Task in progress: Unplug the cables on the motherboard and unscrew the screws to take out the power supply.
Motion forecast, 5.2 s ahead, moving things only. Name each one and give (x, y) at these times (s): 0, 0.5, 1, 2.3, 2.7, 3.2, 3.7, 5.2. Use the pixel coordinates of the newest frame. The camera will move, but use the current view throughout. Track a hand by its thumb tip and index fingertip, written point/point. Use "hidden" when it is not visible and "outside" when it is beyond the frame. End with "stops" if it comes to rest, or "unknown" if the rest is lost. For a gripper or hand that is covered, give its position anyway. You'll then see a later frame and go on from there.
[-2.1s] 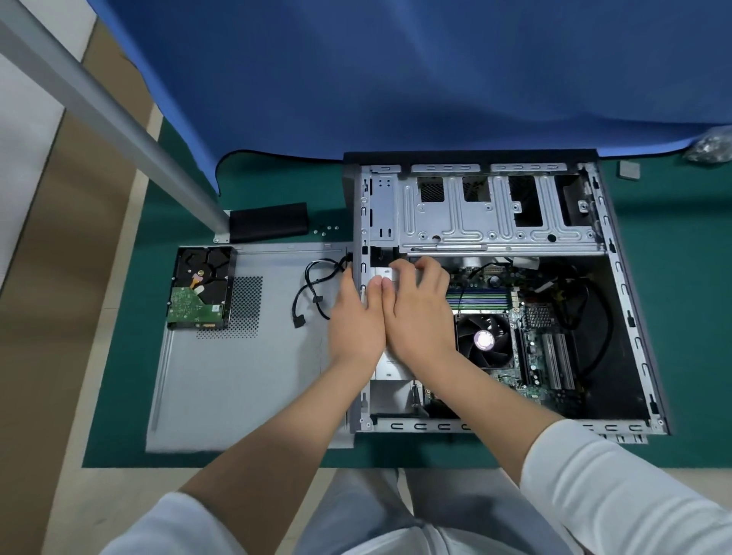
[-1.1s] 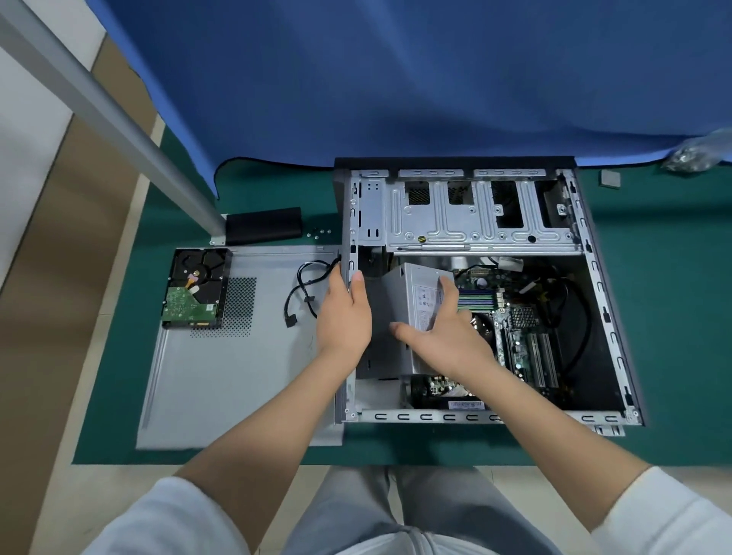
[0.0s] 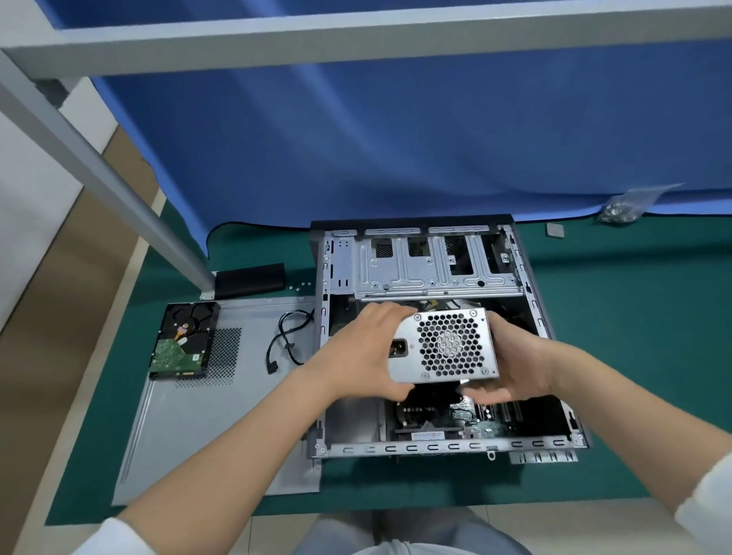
silver power supply unit: (440, 347) (423, 329) (448, 298) (449, 350) (432, 359) (437, 351) (429, 351) (429, 356)
small silver screw: (424, 374) (421, 349) (464, 299) (460, 347) (440, 380) (436, 374) (436, 379) (439, 380)
left hand: (412, 387)/(414, 305) (410, 368)/(376, 283) (388, 362)/(380, 293) (370, 397)/(352, 374) (353, 374)/(372, 340) (401, 316)/(404, 311) (367, 315)/(378, 303) (395, 290)/(394, 290)
right hand: (466, 308)/(452, 360) (410, 368)/(403, 278) (448, 333)/(442, 228) (446, 375)/(439, 281) (434, 392)/(411, 309) (424, 392)/(417, 306) (412, 307)/(433, 322) (420, 298)/(432, 320)

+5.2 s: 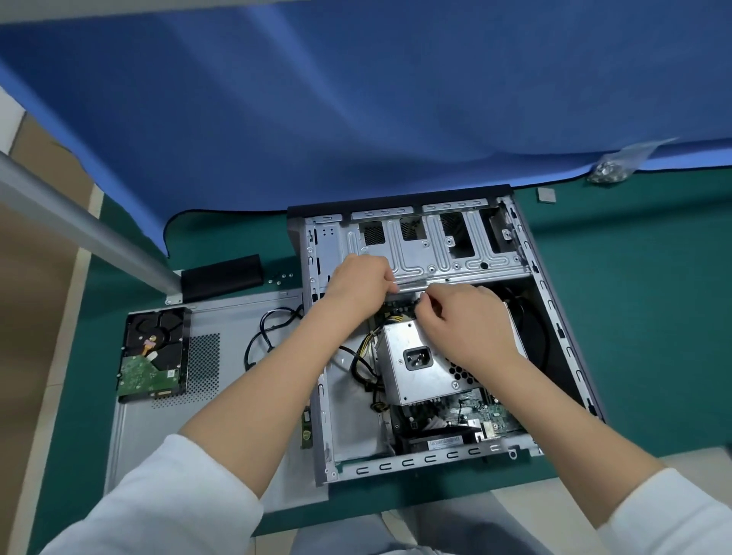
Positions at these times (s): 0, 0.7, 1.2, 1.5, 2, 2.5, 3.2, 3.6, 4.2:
silver power supply unit: (441, 358) (460, 352) stops
slim gray screwdriver: (409, 287) (542, 268) (547, 293) (540, 289) (524, 283) (534, 278) (523, 280) stops
left hand: (393, 282)/(391, 280) (495, 317)/(478, 293) (502, 305)/(491, 292) (496, 304)/(488, 291) (500, 303)/(485, 290) (500, 303)/(486, 291) stops
right hand: (426, 293)/(442, 318) (525, 262)/(520, 270) (523, 286)/(530, 301) (515, 286)/(524, 299) (504, 291)/(513, 296) (505, 269)/(508, 288) (506, 271)/(501, 269) (513, 266)/(500, 263) (511, 269)/(499, 272)

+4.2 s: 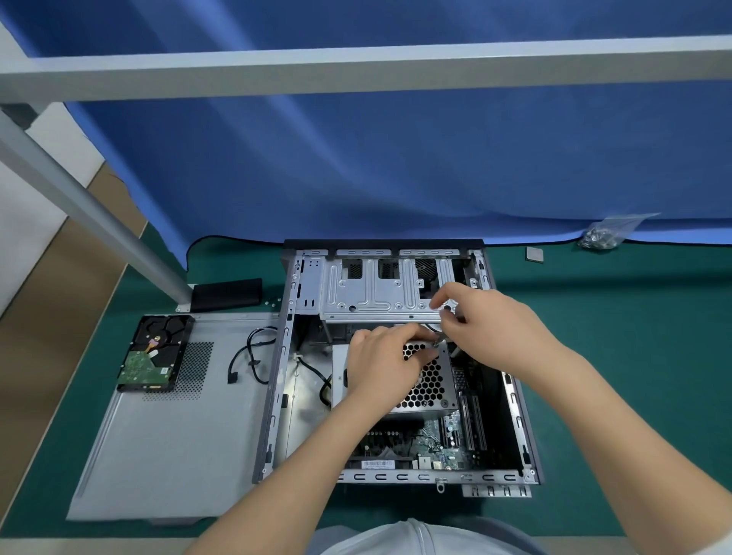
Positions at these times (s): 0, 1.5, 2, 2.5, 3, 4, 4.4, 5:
slim gray screwdriver: (450, 320) (360, 283) (341, 278) (344, 274) (353, 275) (408, 334) (406, 333) (401, 320)
small silver screw: (438, 342) (278, 294) (274, 306) hidden hidden hidden hidden hidden
left hand: (440, 339)/(433, 331) (277, 294)/(276, 291) (267, 304)/(272, 303) (260, 306)/(272, 306) (262, 281)/(269, 279) (374, 338)/(383, 338) (376, 338)/(386, 340) (380, 342)/(384, 345)
right hand: (440, 306)/(432, 308) (348, 295)/(350, 300) (336, 315)/(341, 297) (337, 315)/(340, 297) (343, 301)/(343, 295) (396, 324)/(392, 341) (392, 326)/(391, 340) (386, 327)/(389, 332)

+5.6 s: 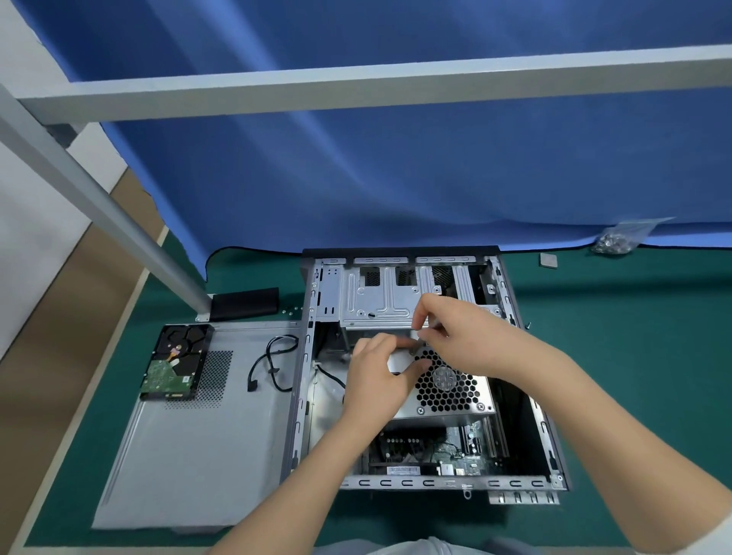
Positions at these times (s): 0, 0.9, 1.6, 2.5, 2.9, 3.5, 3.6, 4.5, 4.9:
slim gray screwdriver: (426, 327) (424, 326) (428, 325) (416, 302) (370, 297) (373, 301) (374, 303) (405, 288) (440, 349)
small silver screw: (415, 351) (413, 351) (416, 350) (374, 323) (272, 315) (292, 313) hidden hidden hidden
left hand: (431, 356)/(421, 344) (419, 351)/(418, 347) (420, 349)/(423, 346) (375, 322)/(376, 321) (272, 313)/(275, 310) (283, 311)/(291, 313) (284, 311)/(289, 314) (314, 306)/(318, 302) (377, 347)/(385, 339)
right hand: (417, 325)/(415, 329) (407, 312)/(416, 317) (419, 319)/(414, 317) (390, 297)/(380, 303) (360, 310)/(362, 303) (366, 312)/(367, 307) (369, 314)/(367, 308) (385, 281)/(377, 290) (421, 334)/(403, 355)

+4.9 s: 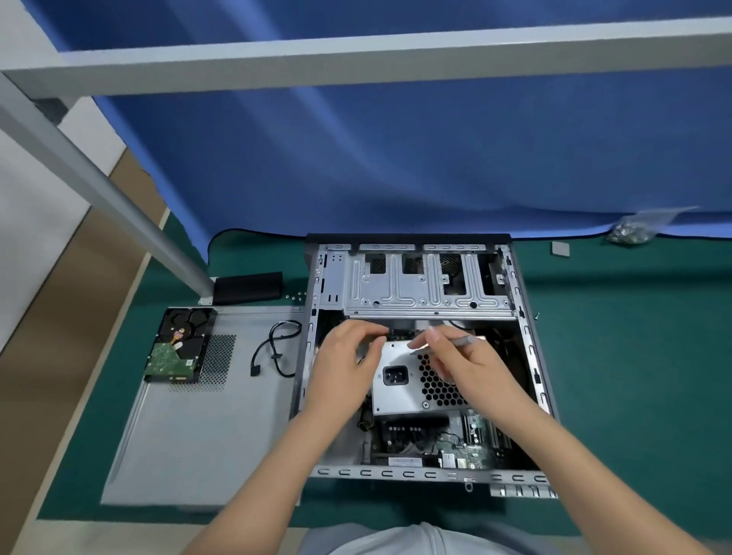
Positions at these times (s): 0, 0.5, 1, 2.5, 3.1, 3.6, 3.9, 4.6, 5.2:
silver power supply unit: (430, 377) (434, 376) (434, 376) (430, 378) (432, 362) (430, 369) stops
slim gray screwdriver: (447, 344) (460, 380) (458, 375) (446, 372) (448, 366) (443, 372) (443, 377) stops
small silver screw: (426, 404) (426, 406) (427, 406) (426, 395) (428, 387) (425, 397) (424, 397) hidden hidden
left hand: (381, 338)/(389, 330) (400, 357)/(404, 339) (401, 357)/(404, 338) (436, 420)/(435, 359) (443, 388)/(435, 331) (439, 400)/(434, 343) (441, 402)/(433, 349) (433, 395)/(435, 381) (432, 396)/(437, 383)
right hand: (428, 329)/(408, 349) (438, 370)/(454, 389) (427, 376)/(445, 391) (422, 377)/(433, 383) (420, 373)/(447, 374) (418, 381)/(436, 380) (430, 386)/(431, 390) (427, 374)/(431, 376) (423, 381)/(419, 378)

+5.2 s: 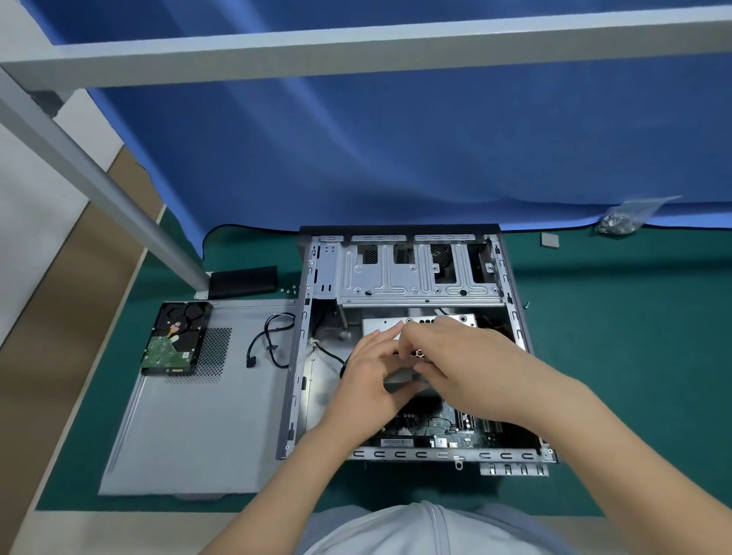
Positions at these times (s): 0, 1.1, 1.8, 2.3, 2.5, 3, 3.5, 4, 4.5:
slim gray screwdriver: (426, 358) (431, 354) (433, 353) (442, 346) (459, 329) (444, 313) (430, 316) (360, 270) (358, 258)
small silver screw: hidden hidden hidden hidden hidden (406, 331) (398, 320) (314, 285) (291, 284)
left hand: (422, 377)/(427, 365) (426, 378)/(424, 361) (415, 373)/(412, 371) (413, 374)/(410, 368) (414, 374)/(414, 370) (404, 326)/(404, 326) (404, 325)/(398, 315) (317, 285)/(317, 285) (286, 281)/(289, 283)
right hand: (411, 360)/(407, 356) (414, 350)/(399, 336) (418, 350)/(408, 335) (416, 339)/(413, 347) (427, 317)/(423, 328) (409, 331)/(404, 327) (397, 329)/(403, 324) (330, 292)/(344, 279) (342, 300)/(350, 275)

